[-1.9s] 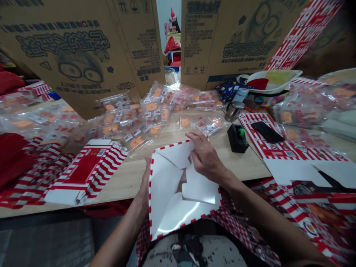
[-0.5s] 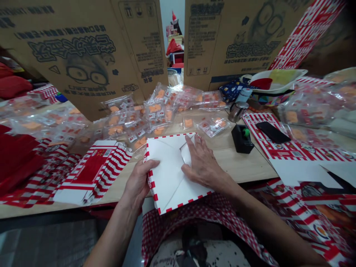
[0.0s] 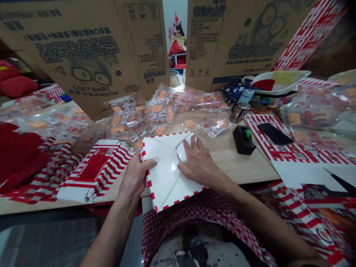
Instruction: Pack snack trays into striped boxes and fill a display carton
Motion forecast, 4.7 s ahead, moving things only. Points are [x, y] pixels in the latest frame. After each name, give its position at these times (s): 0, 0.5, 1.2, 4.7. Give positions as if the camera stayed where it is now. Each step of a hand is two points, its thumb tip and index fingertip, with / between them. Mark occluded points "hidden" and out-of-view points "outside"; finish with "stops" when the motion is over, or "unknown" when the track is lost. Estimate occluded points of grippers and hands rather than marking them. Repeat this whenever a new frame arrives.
red-and-white display carton with white lid: [172, 170] [169, 170] [159, 136] [185, 142]
left hand: [159, 162]/[156, 148] [161, 163]/[155, 146] [106, 120]/[116, 114] outside
right hand: [182, 162]/[185, 142] [179, 164]/[182, 142] [208, 124]/[207, 95] outside

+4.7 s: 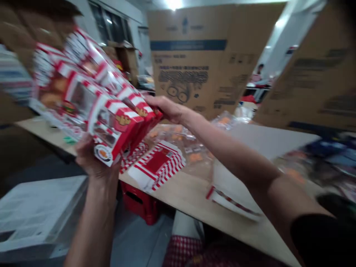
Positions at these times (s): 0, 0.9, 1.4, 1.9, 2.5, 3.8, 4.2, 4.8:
stack of striped snack boxes: [95, 100] [274, 164] [265, 166] [266, 167] [265, 167] [270, 166] [262, 165] [268, 165]
left hand: [90, 135]/[93, 130] [298, 197]/[272, 171] [274, 189]/[242, 163] [249, 180]/[242, 171] [231, 181]/[229, 165] [238, 163]/[239, 156] [270, 153]/[270, 146] [252, 146]/[251, 142]
right hand: [141, 100]/[136, 105] [295, 157]/[269, 139] [289, 167]/[269, 141] unknown

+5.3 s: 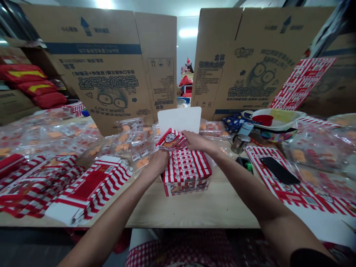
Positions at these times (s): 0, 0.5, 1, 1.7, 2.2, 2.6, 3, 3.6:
stack of striped snack boxes: [185, 157] [185, 161] [185, 166] stops
left hand: [168, 155]/[170, 156] [161, 155]/[163, 157] [160, 146]/[161, 145] [173, 206]/[177, 191] [177, 196]/[180, 186] [168, 192]/[170, 178] [154, 192]/[154, 175] [187, 201]/[186, 180]
right hand: [183, 144]/[181, 135] [181, 149]/[177, 143] unknown

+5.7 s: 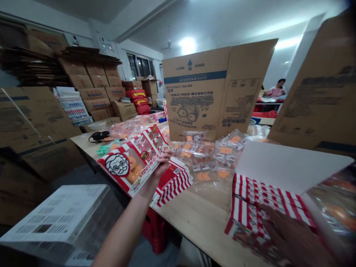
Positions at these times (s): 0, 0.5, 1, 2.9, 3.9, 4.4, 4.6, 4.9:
stack of striped snack boxes: [270, 208] [278, 210] [285, 210] hidden [272, 211] [270, 213] stops
single striped snack box: [135, 159] [224, 166] [331, 141] [315, 158] [278, 172] [270, 180] [264, 180] [265, 180]
left hand: [162, 156]/[164, 155] [259, 182]/[267, 186] [270, 208]/[264, 207] unknown
right hand: [266, 219]/[256, 209] [321, 194]/[300, 153] outside outside/[355, 174] [316, 192]/[303, 182] [297, 198]/[289, 189] [295, 194]/[292, 190] [292, 195]/[287, 189]

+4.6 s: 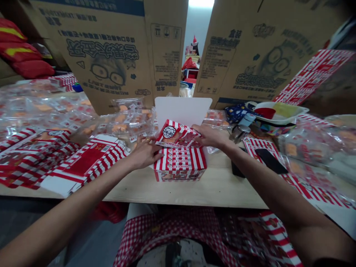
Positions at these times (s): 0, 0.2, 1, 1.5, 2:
right hand: [195, 140]/[194, 138] [194, 141]/[192, 138] [194, 145]/[188, 140] [173, 135]/[163, 135] unknown

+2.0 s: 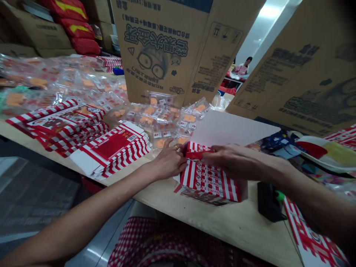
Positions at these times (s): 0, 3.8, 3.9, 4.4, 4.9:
left hand: [186, 163]/[183, 167] [229, 175]/[225, 171] [230, 175]/[225, 171] [232, 172]/[227, 167] [231, 169]/[225, 166]

